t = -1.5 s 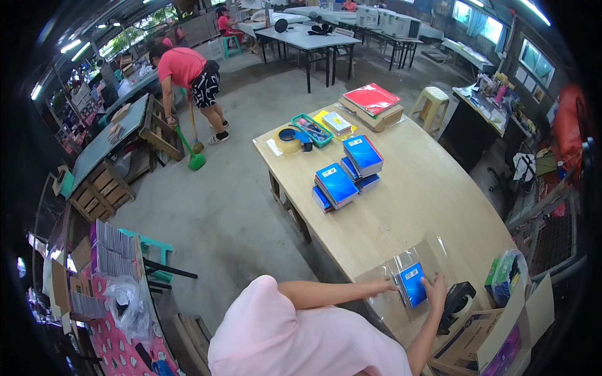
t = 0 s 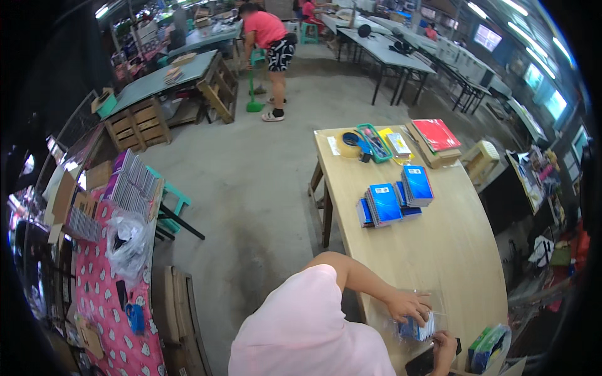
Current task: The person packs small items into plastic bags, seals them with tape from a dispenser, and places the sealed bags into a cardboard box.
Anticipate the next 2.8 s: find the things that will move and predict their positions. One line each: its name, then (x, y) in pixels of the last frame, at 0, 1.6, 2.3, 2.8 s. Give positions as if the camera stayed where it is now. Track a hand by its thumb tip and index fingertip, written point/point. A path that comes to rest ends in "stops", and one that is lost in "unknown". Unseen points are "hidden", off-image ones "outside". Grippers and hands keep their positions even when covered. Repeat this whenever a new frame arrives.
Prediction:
left hand: (402, 323)/(421, 327) (398, 313)/(413, 331) (389, 333)/(411, 329) (395, 322)/(416, 325)
right hand: (434, 341)/(435, 337) (424, 326)/(427, 324) (418, 321)/(452, 317) (435, 328)/(446, 332)

